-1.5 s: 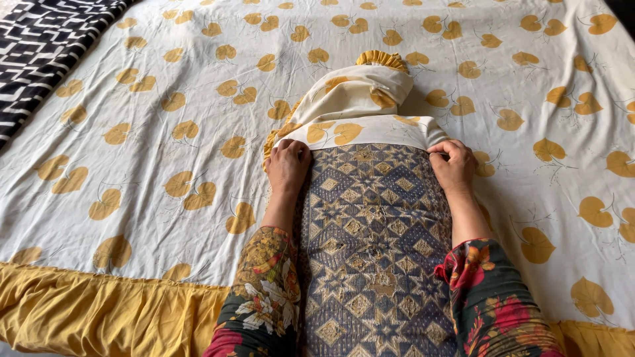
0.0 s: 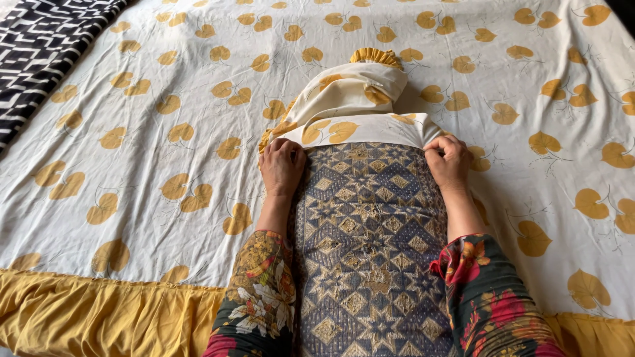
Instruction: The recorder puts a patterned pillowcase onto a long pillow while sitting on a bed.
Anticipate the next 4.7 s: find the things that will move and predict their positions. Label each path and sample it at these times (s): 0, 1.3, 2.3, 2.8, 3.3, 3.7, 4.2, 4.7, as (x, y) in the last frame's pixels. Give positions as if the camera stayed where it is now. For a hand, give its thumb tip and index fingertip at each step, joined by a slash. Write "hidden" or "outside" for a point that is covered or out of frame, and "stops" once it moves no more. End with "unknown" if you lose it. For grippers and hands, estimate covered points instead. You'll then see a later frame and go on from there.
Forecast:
left hand: (302, 150)/(298, 150) (319, 158)/(326, 147) (288, 152)/(287, 152) (263, 151)/(256, 154) (264, 162)/(258, 158) (258, 164)/(256, 158) (281, 153)/(281, 149) (295, 159)/(291, 152)
right hand: (431, 148)/(430, 148) (423, 144)/(423, 144) (445, 152)/(440, 151) (464, 154)/(467, 151) (466, 156)/(467, 152) (468, 151)/(472, 149) (435, 153)/(438, 147) (427, 149)/(433, 147)

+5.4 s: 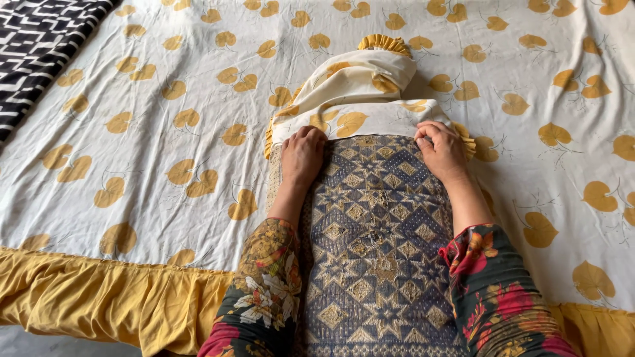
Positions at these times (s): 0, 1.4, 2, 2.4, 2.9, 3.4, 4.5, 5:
blue and beige patterned pillow: (375, 241) (361, 239) (360, 238) (274, 188) (339, 209) (434, 219) (376, 195) (376, 195)
white pillowcase with yellow leaves and ruffle: (361, 95) (361, 113) (361, 113) (349, 76) (471, 72) (383, 91) (351, 74) (338, 57)
left hand: (322, 141)/(323, 140) (307, 197)/(295, 173) (273, 172)/(274, 182) (255, 32)/(268, 43) (473, 70)/(477, 51) (336, 160)/(321, 143) (363, 111)/(358, 87) (379, 107)/(366, 88)
right hand: (417, 139)/(419, 136) (403, 193)/(419, 167) (443, 212)/(458, 180) (347, 200)/(357, 173) (503, 169)/(483, 161) (539, 214)/(544, 195) (431, 133)/(430, 116) (342, 50)/(340, 35)

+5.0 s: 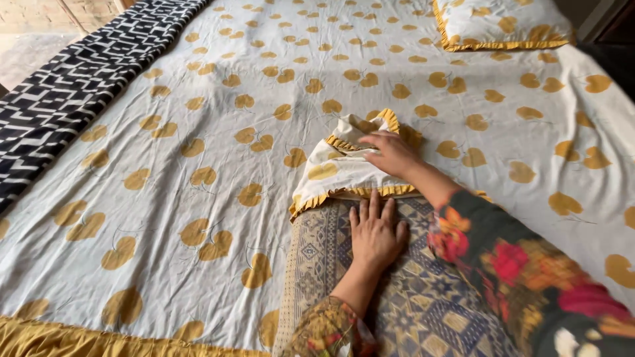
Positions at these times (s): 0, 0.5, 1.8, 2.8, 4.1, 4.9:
white pillowcase with yellow leaves and ruffle: (359, 164) (369, 146) (392, 167) (397, 177) (383, 174) (380, 178)
left hand: (404, 222)/(389, 197) (400, 213)/(387, 189) (414, 237)/(400, 213) (325, 216)/(323, 210) (289, 199)/(293, 206) (272, 168)/(260, 166)
right hand: (363, 156)/(360, 141) (441, 80)/(426, 77) (390, 198)/(387, 184) (439, 219)/(434, 211) (455, 224)/(447, 225) (453, 227)/(446, 224)

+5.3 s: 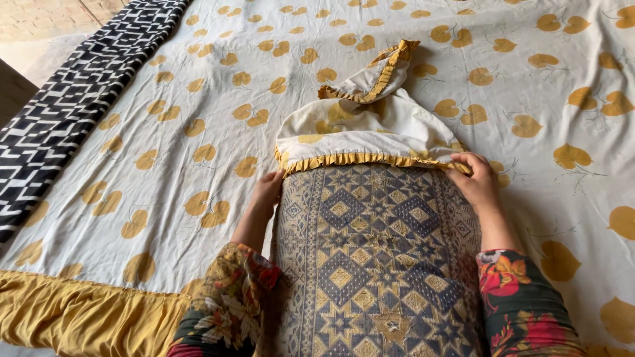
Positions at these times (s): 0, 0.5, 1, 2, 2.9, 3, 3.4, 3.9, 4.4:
left hand: (282, 171)/(286, 177) (348, 150)/(346, 137) (361, 164)/(360, 162) (355, 166)/(350, 151) (349, 160)/(351, 161) (349, 159)/(350, 160) (367, 170)/(373, 156) (368, 169)/(371, 159) (412, 201)/(421, 188)
right hand: (450, 170)/(452, 158) (491, 160)/(495, 153) (461, 130)/(464, 135) (450, 169)/(450, 159) (457, 167)/(456, 164) (457, 168)/(457, 162) (440, 174)/(436, 160) (437, 143)/(432, 140) (420, 144)/(397, 147)

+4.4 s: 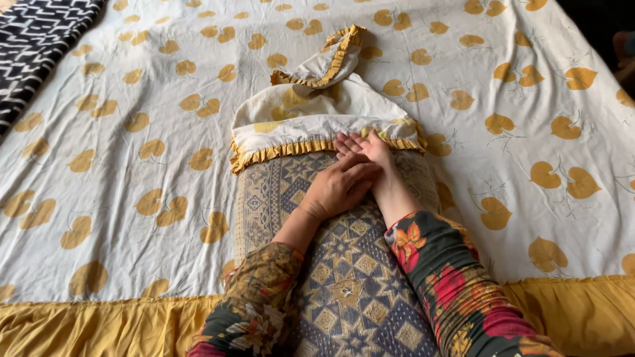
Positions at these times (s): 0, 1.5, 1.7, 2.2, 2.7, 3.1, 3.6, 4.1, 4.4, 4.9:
left hand: (368, 182)/(375, 169) (372, 191)/(381, 172) (369, 189)/(376, 179) (370, 191)/(377, 180) (373, 192)/(384, 177) (371, 192)/(378, 181) (371, 187)/(378, 176) (371, 185)/(378, 170) (368, 188)/(371, 175) (363, 191)/(384, 160)
right hand: (372, 130)/(351, 134) (377, 130)/(349, 135) (378, 131)/(351, 136) (378, 132)/(351, 136) (377, 132)/(350, 136) (378, 133)/(351, 136) (379, 132)/(351, 136) (379, 132)/(350, 137) (380, 132)/(350, 137) (381, 140)/(348, 141)

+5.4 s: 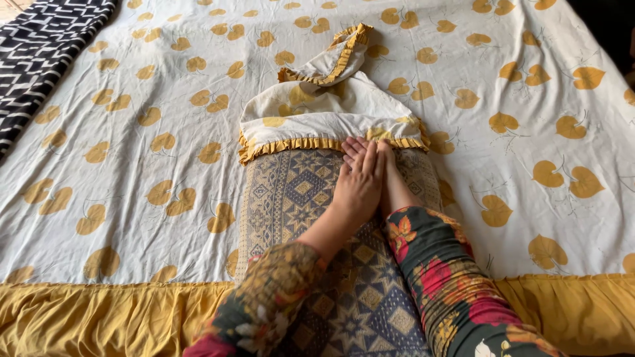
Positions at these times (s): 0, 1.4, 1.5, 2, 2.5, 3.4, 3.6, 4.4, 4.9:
left hand: (374, 182)/(380, 149) (367, 206)/(376, 171) (369, 197)/(376, 162) (372, 182)/(377, 154) (393, 214)/(394, 168) (430, 201)/(414, 163) (421, 148)/(399, 122) (386, 140)/(364, 117) (294, 145)/(288, 130)
right hand: (385, 139)/(355, 136) (384, 140)/(359, 139) (385, 140)/(359, 139) (387, 137)/(358, 136) (388, 130)/(363, 132) (393, 140)/(373, 138) (408, 142)/(384, 128) (392, 141)/(372, 130) (391, 137)/(380, 132)

